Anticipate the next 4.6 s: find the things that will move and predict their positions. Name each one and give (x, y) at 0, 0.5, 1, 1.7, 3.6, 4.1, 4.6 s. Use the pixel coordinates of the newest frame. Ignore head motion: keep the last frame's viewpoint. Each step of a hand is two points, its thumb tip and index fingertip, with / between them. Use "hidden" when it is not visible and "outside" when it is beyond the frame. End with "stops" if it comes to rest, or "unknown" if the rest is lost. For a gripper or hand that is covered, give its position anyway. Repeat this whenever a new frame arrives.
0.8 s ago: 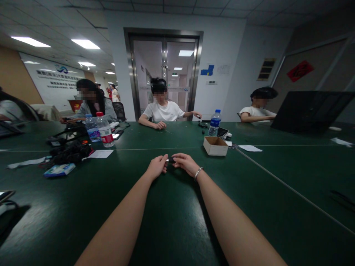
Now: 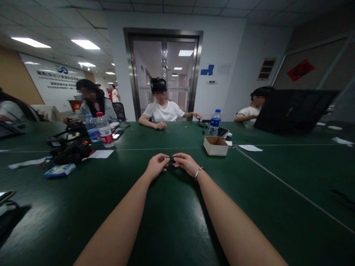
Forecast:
small black and silver USB drive: (171, 160) (171, 159) (169, 162) (167, 164) hidden hidden (152, 170)
right hand: (173, 159)/(173, 157) (174, 159)/(174, 156) (169, 167)/(169, 159) (166, 166)/(168, 163) unknown

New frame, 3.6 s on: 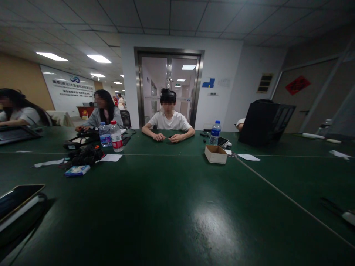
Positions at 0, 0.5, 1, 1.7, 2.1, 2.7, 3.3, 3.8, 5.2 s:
small black and silver USB drive: hidden hidden (159, 173) (172, 167) stops

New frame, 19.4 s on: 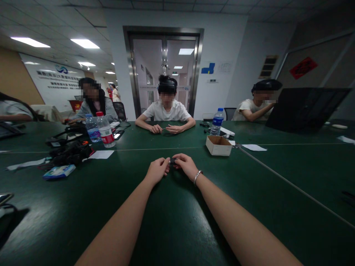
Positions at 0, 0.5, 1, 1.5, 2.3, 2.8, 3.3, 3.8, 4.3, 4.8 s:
right hand: (176, 161)/(173, 158) (175, 161)/(173, 158) (175, 161)/(173, 158) (175, 161)/(173, 158) (175, 161)/(173, 158) (175, 161)/(173, 158) (175, 161)/(173, 158) (175, 161)/(173, 158) (173, 162)/(172, 158) (167, 173)/(168, 161)

